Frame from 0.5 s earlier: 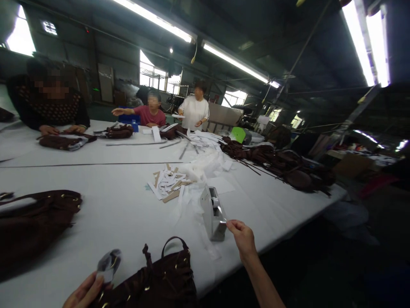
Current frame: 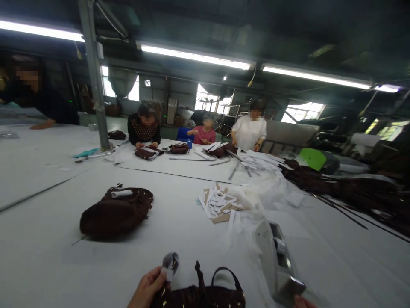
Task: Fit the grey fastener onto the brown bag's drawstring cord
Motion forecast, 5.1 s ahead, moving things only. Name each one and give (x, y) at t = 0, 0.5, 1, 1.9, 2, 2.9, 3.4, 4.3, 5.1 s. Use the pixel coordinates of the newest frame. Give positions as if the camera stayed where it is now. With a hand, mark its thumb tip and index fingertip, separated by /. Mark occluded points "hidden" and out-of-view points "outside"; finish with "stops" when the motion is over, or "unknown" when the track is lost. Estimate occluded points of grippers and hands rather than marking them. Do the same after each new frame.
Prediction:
grey fastener in translucent wrap: (170, 264) (169, 261) (169, 260) (168, 261) (168, 262) (168, 259) (174, 262) (182, 257) (181, 260)
left hand: (168, 268)/(171, 273) (167, 267)/(170, 274) (168, 266)/(173, 272) (166, 268)/(170, 272) (165, 268)/(169, 271) (168, 273)/(171, 270) (170, 274)/(176, 265) (177, 268)/(185, 254) (171, 272)/(177, 269)

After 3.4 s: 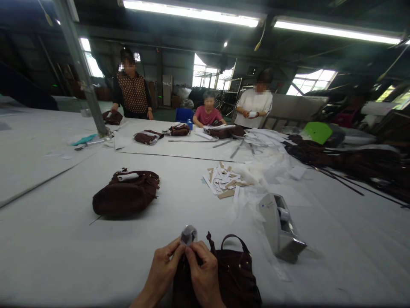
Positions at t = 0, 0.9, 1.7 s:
left hand: (186, 245)/(190, 237) (192, 241)/(198, 228) (186, 244)/(191, 241)
right hand: (188, 248)/(183, 247) (193, 243)/(187, 239) (193, 242)/(189, 247)

